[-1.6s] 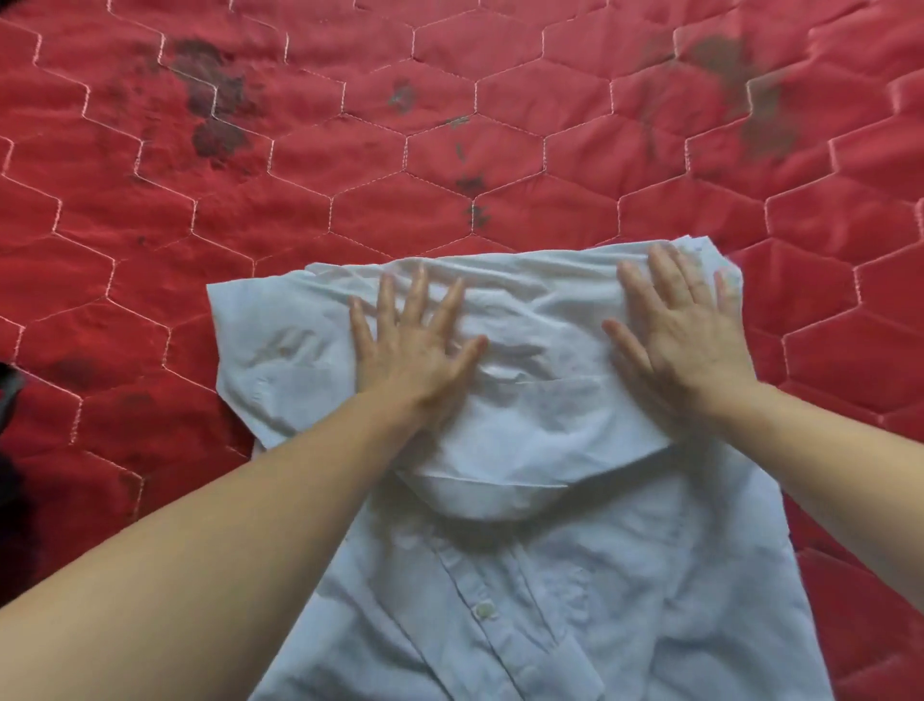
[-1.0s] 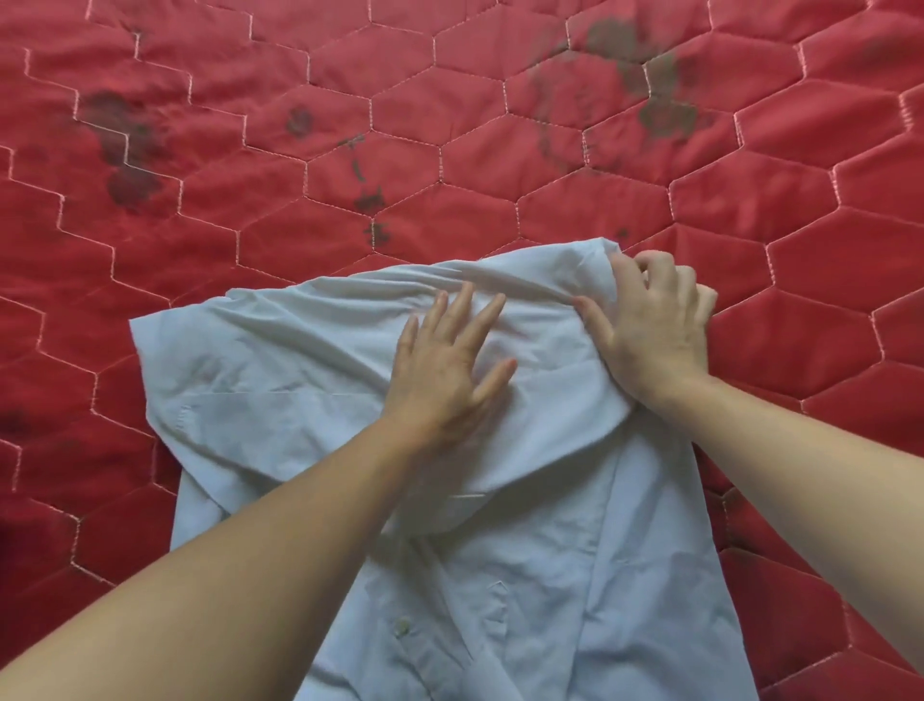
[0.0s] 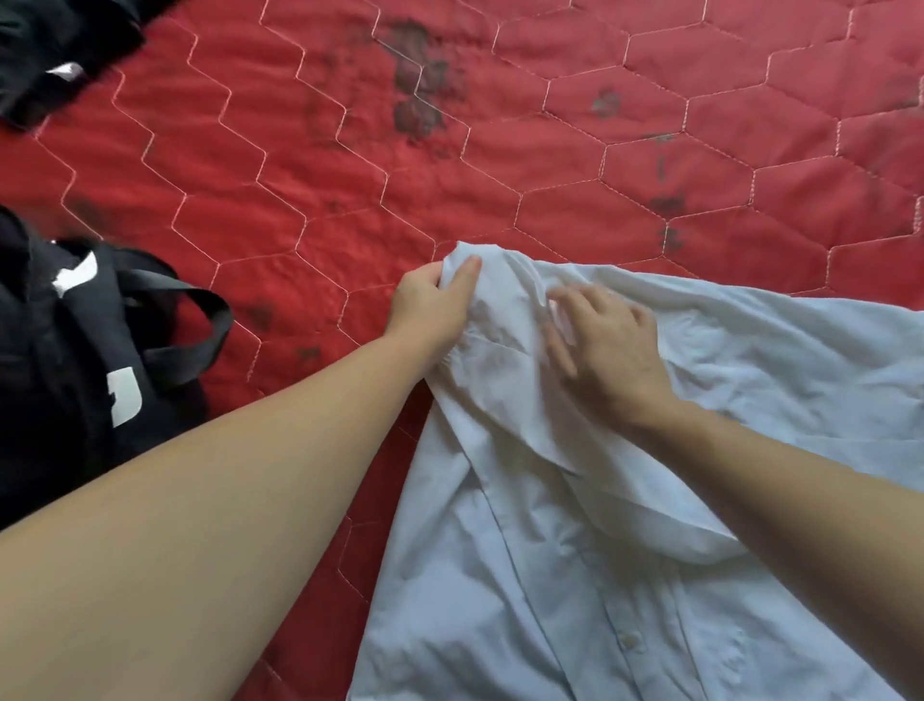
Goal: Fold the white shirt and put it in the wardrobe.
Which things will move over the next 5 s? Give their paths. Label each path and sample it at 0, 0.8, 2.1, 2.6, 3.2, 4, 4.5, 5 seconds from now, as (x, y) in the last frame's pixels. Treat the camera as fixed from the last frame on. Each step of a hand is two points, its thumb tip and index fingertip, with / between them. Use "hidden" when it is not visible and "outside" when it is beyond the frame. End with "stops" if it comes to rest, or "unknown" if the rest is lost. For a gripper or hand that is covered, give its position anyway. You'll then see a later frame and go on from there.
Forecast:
white shirt: (635, 499) (635, 518) (672, 600) (661, 585) (737, 604) (800, 580) (798, 594) (833, 641)
left hand: (472, 260)/(443, 296) (467, 327)/(435, 312) (411, 641)/(366, 649) (459, 370)/(432, 360) (733, 446)/(731, 399) (874, 644)/(863, 568) outside/(856, 669) outside
right hand: (550, 323)/(550, 296) (486, 378)/(490, 318) (501, 548)/(497, 470) (500, 483)/(532, 408) (712, 373)/(706, 381) outside/(896, 375) (829, 537)/(828, 561) outside

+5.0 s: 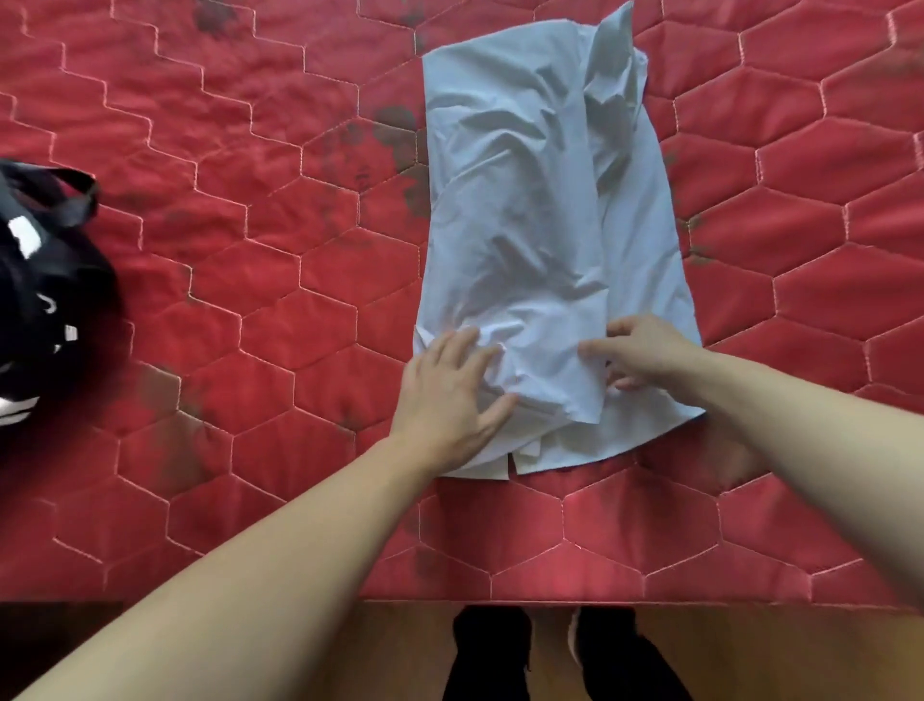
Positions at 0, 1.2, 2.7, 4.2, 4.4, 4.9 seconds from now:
white shirt: (546, 253) (559, 269) (573, 280) (555, 240) (548, 216) (542, 182)
left hand: (514, 392)/(497, 345) (435, 394)/(448, 381) (503, 424)/(480, 401) (451, 379)/(478, 305) (458, 272)/(461, 254) (432, 159)/(429, 173)
right hand: (576, 349)/(577, 355) (623, 381)/(621, 381) (708, 376)/(717, 412) (709, 262)/(690, 258) (697, 186)/(655, 186) (634, 138)/(649, 151)

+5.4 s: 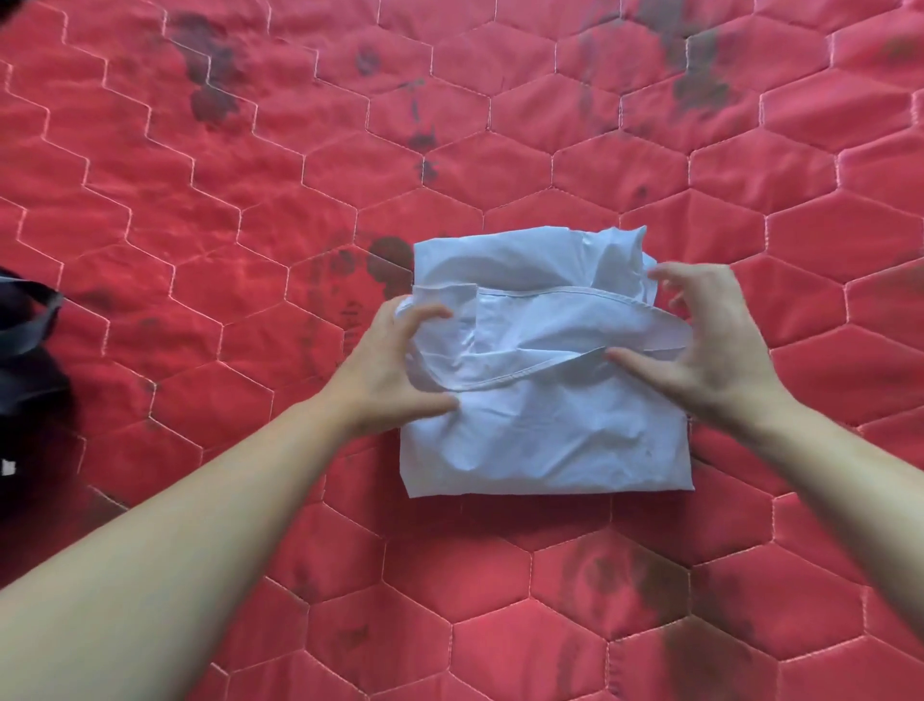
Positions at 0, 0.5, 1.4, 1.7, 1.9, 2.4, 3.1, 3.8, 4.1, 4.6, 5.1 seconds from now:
white shirt: (541, 369) (536, 368) (532, 340) (538, 340) (540, 339) (535, 342) (540, 340) (540, 339) (561, 349) (623, 357) (579, 381)
left hand: (455, 400)/(457, 315) (445, 299)/(433, 323) (454, 242)/(464, 228) (441, 250)/(436, 251) (434, 237)/(432, 244) (544, 299)/(529, 242) (528, 340)/(512, 278) (458, 375)/(445, 367) (528, 403)/(536, 373) (586, 379)/(577, 335) (573, 396)/(551, 377)
right hand: (609, 352)/(636, 287) (580, 348)/(585, 342) (587, 245)/(572, 238) (602, 242)/(599, 240) (592, 214)/(614, 243) (555, 239)/(552, 232) (557, 314)/(562, 262) (470, 416)/(474, 365) (510, 356)/(519, 343) (646, 349)/(632, 354) (594, 367)/(587, 373)

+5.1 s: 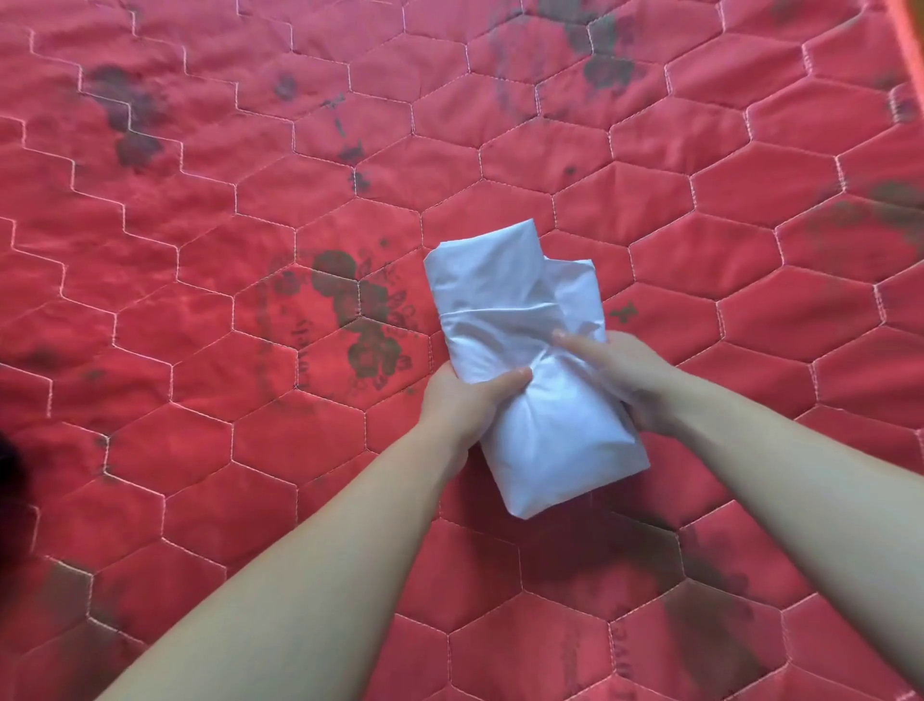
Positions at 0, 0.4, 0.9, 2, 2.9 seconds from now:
white shirt: (537, 361) (538, 365) (503, 351) hidden hidden
left hand: (532, 376)/(510, 362) (565, 422)/(549, 383) (499, 414)/(515, 369) unknown
right hand: (548, 344)/(544, 353) (543, 357)/(583, 346) (490, 324)/(485, 339) unknown

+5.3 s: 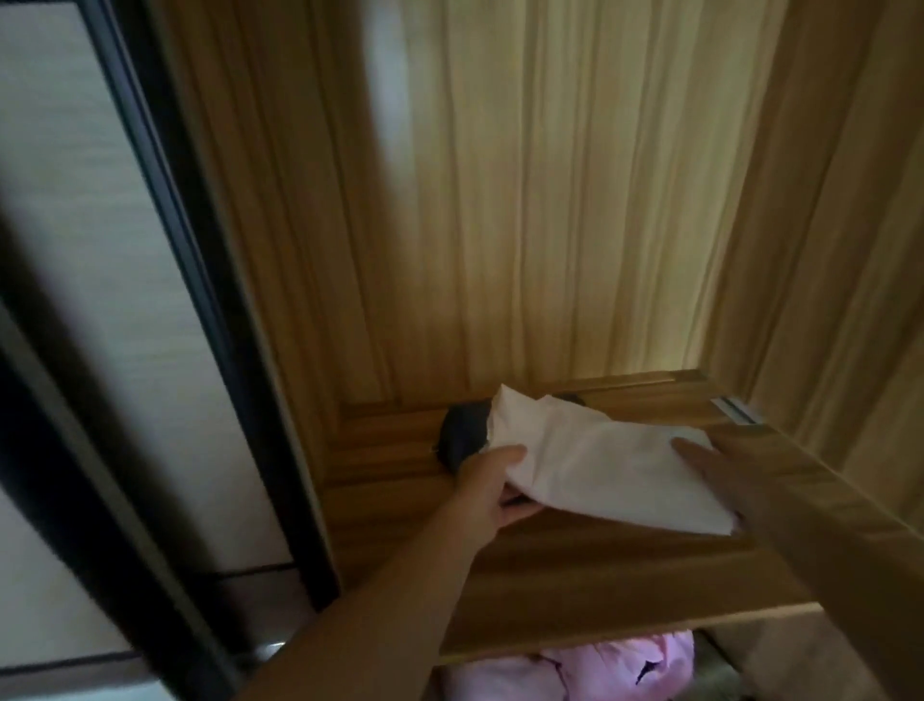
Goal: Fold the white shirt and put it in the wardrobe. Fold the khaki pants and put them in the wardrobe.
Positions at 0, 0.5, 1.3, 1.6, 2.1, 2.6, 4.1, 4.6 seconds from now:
white shirt: (606, 463) (520, 425) (517, 413) (483, 444) (483, 444) hidden hidden hidden
left hand: (534, 452)/(517, 444) (466, 467)/(446, 447) (541, 426)/(541, 399) (639, 508)/(656, 473) outside unknown
right hand: (676, 438)/(690, 433) (584, 419)/(581, 410) (641, 419)/(644, 402) (809, 563)/(841, 518) unknown

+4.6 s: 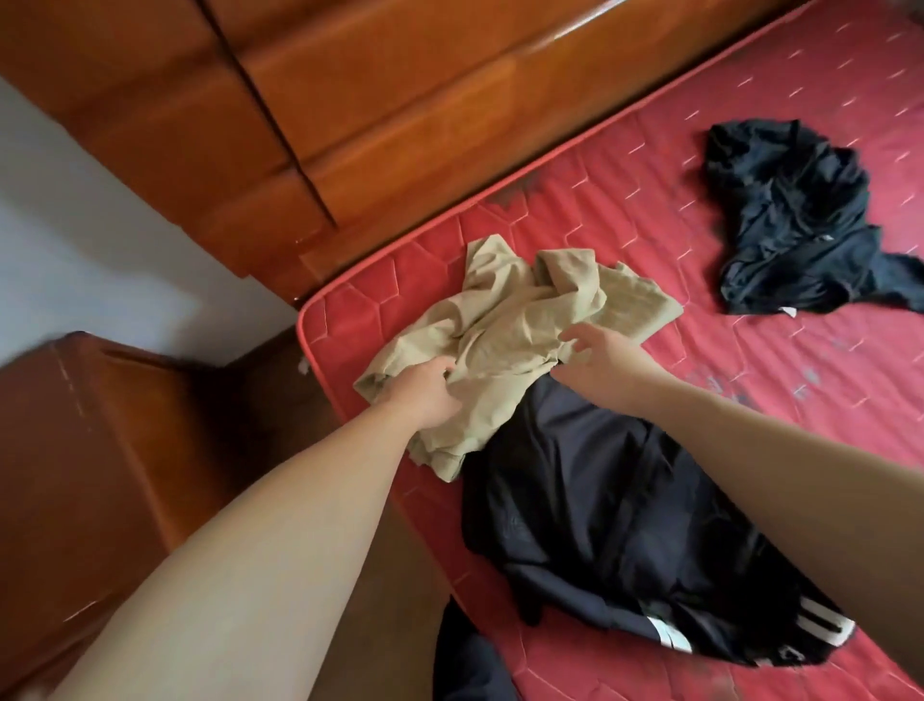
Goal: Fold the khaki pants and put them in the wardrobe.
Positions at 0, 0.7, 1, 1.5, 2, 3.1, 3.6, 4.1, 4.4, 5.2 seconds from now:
khaki pants: (502, 335) (542, 334) (700, 431) outside hidden outside outside hidden hidden outside
left hand: (457, 403)/(452, 362) (553, 350)/(534, 349) outside unknown
right hand: (554, 366)/(559, 335) (523, 429)/(548, 363) outside unknown

